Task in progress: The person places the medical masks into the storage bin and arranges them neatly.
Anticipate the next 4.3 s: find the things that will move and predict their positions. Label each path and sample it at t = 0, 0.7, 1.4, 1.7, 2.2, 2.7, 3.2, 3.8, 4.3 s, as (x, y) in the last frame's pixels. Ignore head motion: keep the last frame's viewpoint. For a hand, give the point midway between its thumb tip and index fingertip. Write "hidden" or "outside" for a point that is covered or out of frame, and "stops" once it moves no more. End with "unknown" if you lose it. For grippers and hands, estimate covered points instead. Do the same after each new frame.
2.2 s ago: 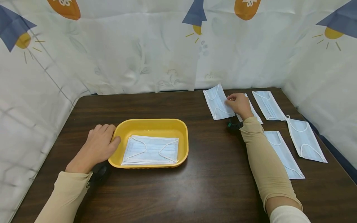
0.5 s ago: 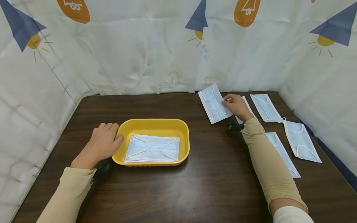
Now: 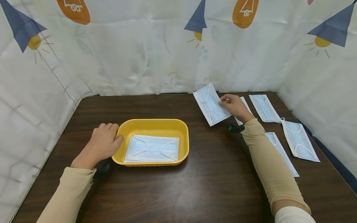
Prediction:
light blue medical mask: (212, 105) (208, 107) (205, 109) (204, 111) (202, 114) (201, 115) (198, 116) (191, 117) (183, 118)
right hand: (215, 102) (211, 104) (208, 106) (207, 108) (206, 110) (205, 112) (201, 112) (195, 113) (188, 113)

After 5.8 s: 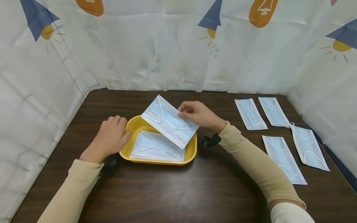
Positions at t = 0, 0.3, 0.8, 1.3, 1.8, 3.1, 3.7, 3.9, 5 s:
light blue medical mask: (170, 121) (167, 124) (165, 130) (163, 140) (163, 145) stops
right hand: (173, 115) (170, 118) (167, 123) (164, 131) (162, 136) (164, 128) (172, 126) (177, 123) (206, 120)

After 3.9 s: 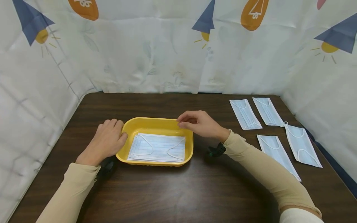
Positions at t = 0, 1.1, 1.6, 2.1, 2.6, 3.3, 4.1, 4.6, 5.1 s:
right hand: (173, 125) (202, 121) (217, 121) (230, 124) (246, 124) (263, 128) (270, 135) (270, 136) (266, 135)

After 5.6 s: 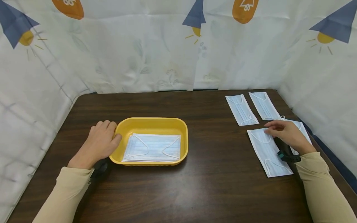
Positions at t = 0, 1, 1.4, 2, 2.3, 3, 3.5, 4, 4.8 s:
light blue medical mask: (269, 152) (268, 148) (269, 145) (266, 146) (263, 145) (263, 142) (263, 139) (259, 135) (246, 136)
right hand: (262, 130) (263, 133) (263, 129) (262, 132) (262, 137) (262, 135) (263, 134) (264, 128) (257, 122)

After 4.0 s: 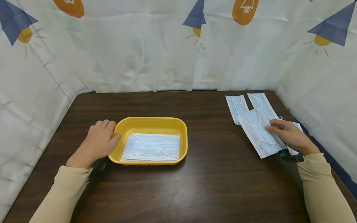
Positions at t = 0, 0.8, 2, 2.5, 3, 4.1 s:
light blue medical mask: (261, 133) (253, 126) (239, 122) (232, 120) (225, 118) (198, 117)
right hand: (262, 128) (256, 123) (240, 118) (233, 116) (225, 114) (197, 111)

